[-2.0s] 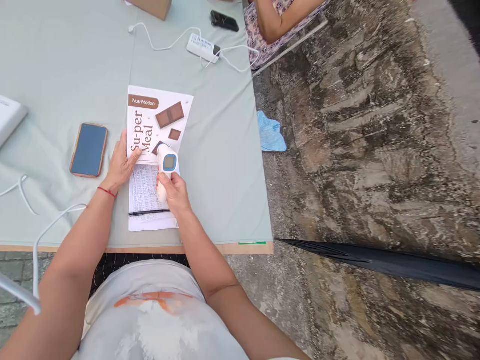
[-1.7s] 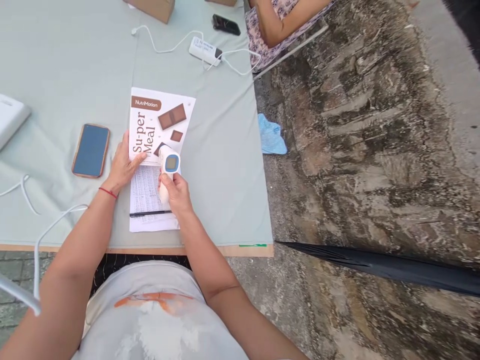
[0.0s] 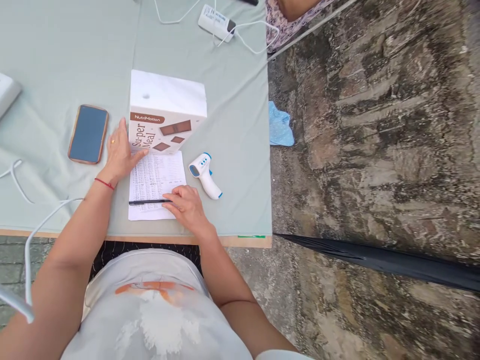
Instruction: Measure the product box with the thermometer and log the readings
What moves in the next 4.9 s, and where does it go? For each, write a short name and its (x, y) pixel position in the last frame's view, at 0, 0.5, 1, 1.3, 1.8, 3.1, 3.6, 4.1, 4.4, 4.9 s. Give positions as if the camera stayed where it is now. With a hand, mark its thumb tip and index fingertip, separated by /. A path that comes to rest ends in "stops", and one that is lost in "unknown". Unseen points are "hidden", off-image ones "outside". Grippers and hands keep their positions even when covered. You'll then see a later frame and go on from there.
black pen: (151, 202) (200, 209) (191, 212) (187, 211) (185, 211) (188, 211) (187, 211) (188, 212) (191, 213) (161, 179)
right hand: (167, 200)/(162, 197) (182, 198)/(186, 199) (169, 202)/(172, 204) (166, 203)/(168, 205) (166, 204)/(167, 206) (166, 204)/(168, 205) (167, 204)/(169, 205) (169, 204)/(171, 205) (171, 203)/(171, 205) (176, 179)/(170, 176)

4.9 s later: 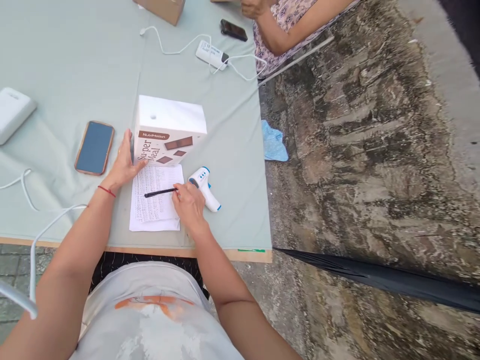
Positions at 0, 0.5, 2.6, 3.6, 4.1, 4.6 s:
white and blue infrared thermometer: (205, 188) (201, 183) (199, 178) (198, 187) stops
black pen: (162, 191) (155, 180) (155, 180) (153, 179) (166, 191) (193, 222)
right hand: (176, 191)/(170, 188) (193, 190)/(205, 181) (188, 183)/(189, 179) (169, 184)/(165, 179) (173, 202)/(173, 203) (168, 215)/(167, 214)

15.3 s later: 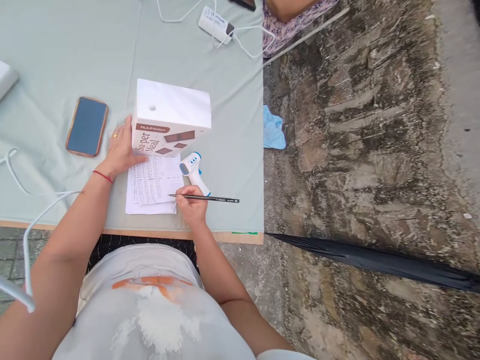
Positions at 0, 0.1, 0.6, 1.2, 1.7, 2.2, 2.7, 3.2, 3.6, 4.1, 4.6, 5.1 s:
black pen: (204, 198) (193, 203) (184, 199) (184, 200) (187, 201) (183, 202) stops
left hand: (150, 158)/(139, 122) (148, 159)/(137, 120) (140, 222)/(144, 207) (155, 229)/(157, 210) (163, 234)/(160, 211) (162, 230)/(161, 206) (163, 229)/(159, 206) (162, 229)/(160, 206) (162, 229)/(159, 205) (162, 229)/(160, 206) (162, 229)/(160, 205) (155, 232)/(145, 195)
right hand: (177, 193)/(176, 194) (170, 196)/(169, 197) (162, 198)/(163, 199) (164, 195)/(162, 195) (163, 198)/(165, 200) (161, 199)/(162, 201) (161, 201)/(162, 203) (163, 200)/(163, 203) (163, 200)/(164, 202) (163, 200)/(165, 202) (165, 199)/(166, 201) (162, 194)/(161, 194)

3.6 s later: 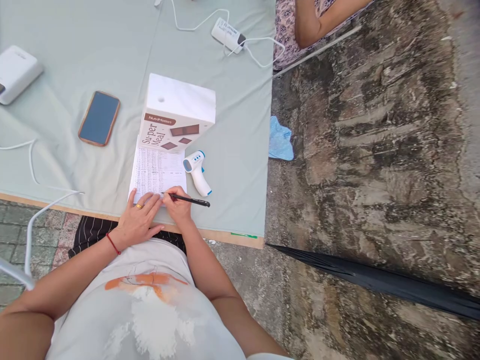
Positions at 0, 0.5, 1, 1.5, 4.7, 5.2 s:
black pen: (186, 199) (186, 200) (187, 200) (186, 199) (188, 191) (172, 180)
left hand: (162, 223)/(161, 200) (161, 222)/(161, 200) (161, 222)/(162, 199) (155, 217)/(148, 179) unknown
right hand: (165, 195)/(165, 197) (165, 195)/(166, 197) (167, 194)/(167, 196) (165, 189)/(163, 189) (169, 180)/(163, 183) (173, 172)/(167, 168)

